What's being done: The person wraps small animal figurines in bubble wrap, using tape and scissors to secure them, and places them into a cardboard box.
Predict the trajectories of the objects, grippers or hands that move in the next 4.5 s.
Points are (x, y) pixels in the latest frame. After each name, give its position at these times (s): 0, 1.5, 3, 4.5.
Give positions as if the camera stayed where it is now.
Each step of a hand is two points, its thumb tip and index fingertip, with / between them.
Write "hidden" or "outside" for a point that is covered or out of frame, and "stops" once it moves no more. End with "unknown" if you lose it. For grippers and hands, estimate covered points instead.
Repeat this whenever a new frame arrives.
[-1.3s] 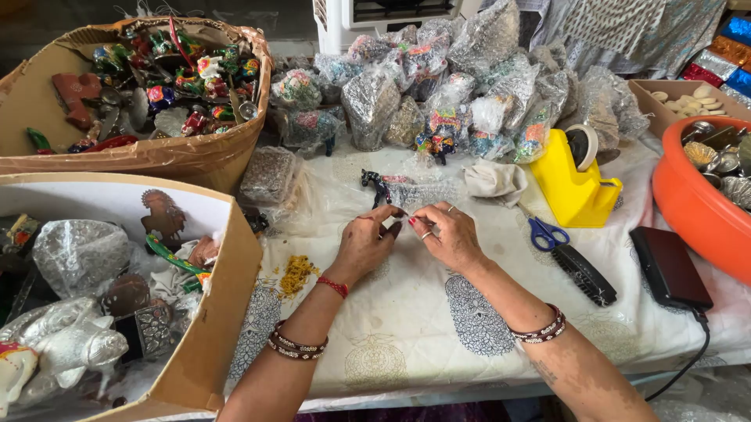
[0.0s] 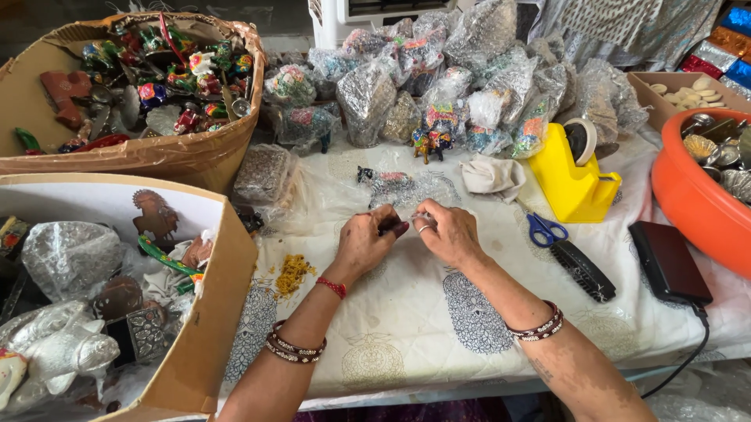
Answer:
dark horse figurine with red saddle: (385, 184) (394, 192) (429, 229) (428, 237)
clear bubble wrap piece: (415, 196) (473, 175) (475, 170) (433, 243)
left hand: (404, 229)/(394, 225) (399, 195)/(396, 181) (323, 183)/(304, 173) (405, 240)/(412, 220)
right hand: (418, 220)/(420, 214) (494, 170)/(471, 164) (496, 176)/(463, 172) (451, 213)/(446, 207)

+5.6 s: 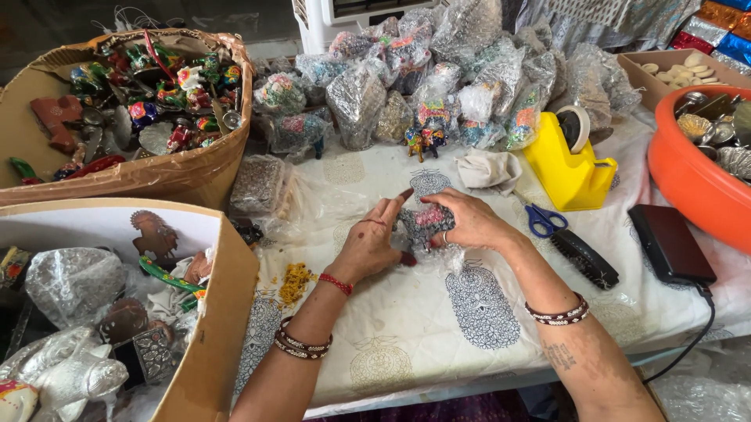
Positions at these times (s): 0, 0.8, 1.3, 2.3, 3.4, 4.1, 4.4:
dark horse figurine with red saddle: (427, 220) (419, 217) (421, 211) (429, 197) (428, 190) (426, 190) (439, 183)
clear bubble wrap piece: (428, 229) (416, 225) (419, 220) (422, 201) (419, 189) (418, 189) (428, 180)
left hand: (413, 262)/(407, 192) (401, 235)/(393, 226) (404, 225)/(395, 209) (405, 226)/(399, 222) (412, 211)/(402, 215) (408, 210)/(401, 211) (417, 221)/(416, 202)
right hand: (431, 247)/(422, 199) (427, 232)/(431, 200) (425, 227)/(434, 195) (433, 206)/(443, 182) (424, 205)/(432, 184) (414, 205)/(426, 184) (431, 192)/(440, 179)

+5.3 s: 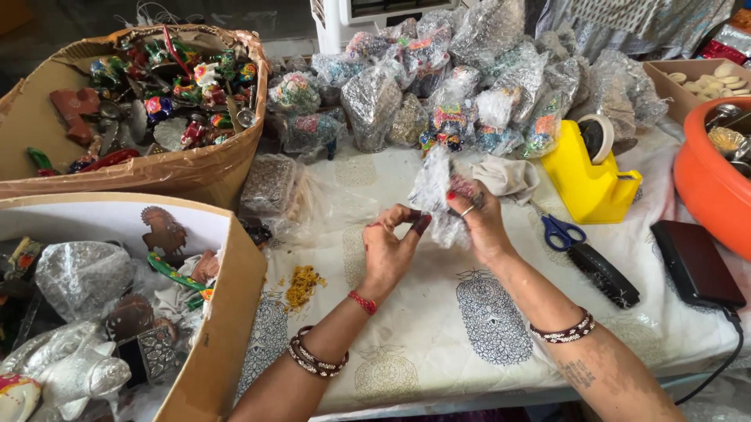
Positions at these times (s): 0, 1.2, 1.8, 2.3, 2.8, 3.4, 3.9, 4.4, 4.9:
dark horse figurine with red saddle: (454, 193) (424, 213) (378, 194) (395, 207) (389, 204) (393, 204) (394, 207) (394, 202) (397, 209)
clear bubble wrap piece: (444, 197) (422, 220) (377, 199) (393, 211) (387, 207) (391, 208) (392, 210) (392, 205) (395, 213)
left hand: (425, 220)/(415, 220) (430, 225)/(421, 206) (380, 195)/(365, 197) (401, 214)/(392, 201) (394, 215)/(384, 195) (394, 205)/(389, 200) (395, 203)/(395, 204) (395, 202)/(392, 200) (397, 209)/(398, 209)
right hand: (452, 198)/(457, 188) (432, 220)/(426, 205) (437, 223)/(429, 191) (412, 240)/(411, 232) (413, 247)/(409, 232) (412, 243)/(414, 233) (404, 255)/(400, 226) (409, 244)/(407, 225) (413, 246)/(407, 222)

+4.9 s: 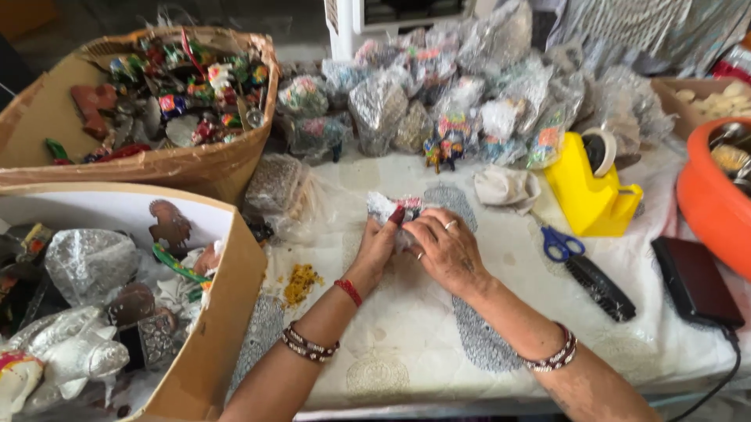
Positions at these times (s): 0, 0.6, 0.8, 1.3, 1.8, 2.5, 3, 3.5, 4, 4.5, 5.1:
dark horse figurine with red saddle: (399, 211) (403, 215) (405, 220) (386, 207) (390, 211) (407, 218) (396, 212) (405, 212) (410, 212) (386, 200) (405, 215)
left hand: (399, 211)/(400, 211) (409, 213)/(405, 209) (412, 222)/(406, 213) (389, 209)/(378, 217) (393, 209)/(392, 213) (407, 224)/(400, 206) (402, 208)/(387, 198) (408, 221)/(400, 204) (431, 233)/(411, 201) (395, 205)/(384, 197) (406, 230)/(402, 205)
right hand: (413, 248)/(407, 224) (425, 230)/(417, 220) (429, 225)/(428, 213) (396, 258)/(410, 239) (423, 248)/(397, 226) (426, 233)/(425, 220) (400, 252)/(411, 226) (422, 229)/(426, 220) (439, 234)/(427, 221) (450, 214)/(445, 198) (416, 231)/(419, 222)

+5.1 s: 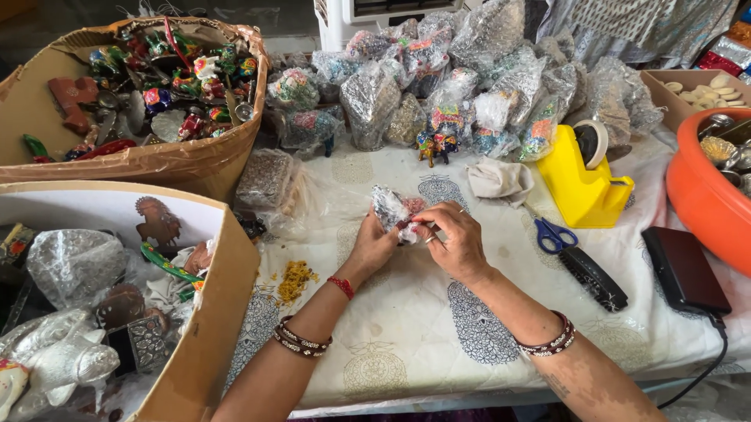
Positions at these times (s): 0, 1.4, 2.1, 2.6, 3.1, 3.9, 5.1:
dark horse figurine with red saddle: (401, 211) (386, 204) (381, 201) (371, 197) (382, 201) (375, 201) (398, 211)
clear bubble wrap piece: (399, 215) (388, 207) (380, 204) (372, 201) (383, 205) (377, 206) (393, 212)
left hand: (403, 226)/(399, 201) (385, 202)/(388, 201) (385, 202)/(385, 203) (374, 196)/(375, 195) (390, 203)/(374, 191) (381, 201)/(375, 197) (409, 224)/(406, 206)
right hand: (414, 227)/(417, 218) (408, 237)/(404, 229) (403, 236)/(404, 217) (399, 245)/(399, 235) (423, 213)/(429, 204) (410, 234)/(409, 216) (416, 225)/(420, 218)

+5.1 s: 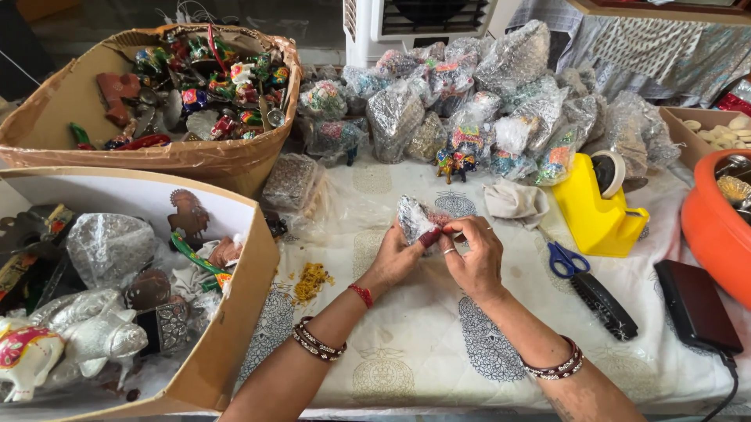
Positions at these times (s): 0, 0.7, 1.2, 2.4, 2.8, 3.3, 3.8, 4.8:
left hand: (435, 235)/(433, 218) (431, 234)/(423, 209) (431, 233)/(413, 217) (419, 226)/(404, 220) (425, 229)/(409, 219) (428, 227)/(409, 217) (427, 221)/(407, 212) (421, 220)/(404, 214)
right hand: (444, 236)/(448, 230) (433, 239)/(446, 202) (426, 251)/(443, 204) (516, 197)/(520, 196) (639, 195)/(651, 205) (628, 200)/(630, 205) (646, 202)/(646, 205) (655, 214)/(655, 214)

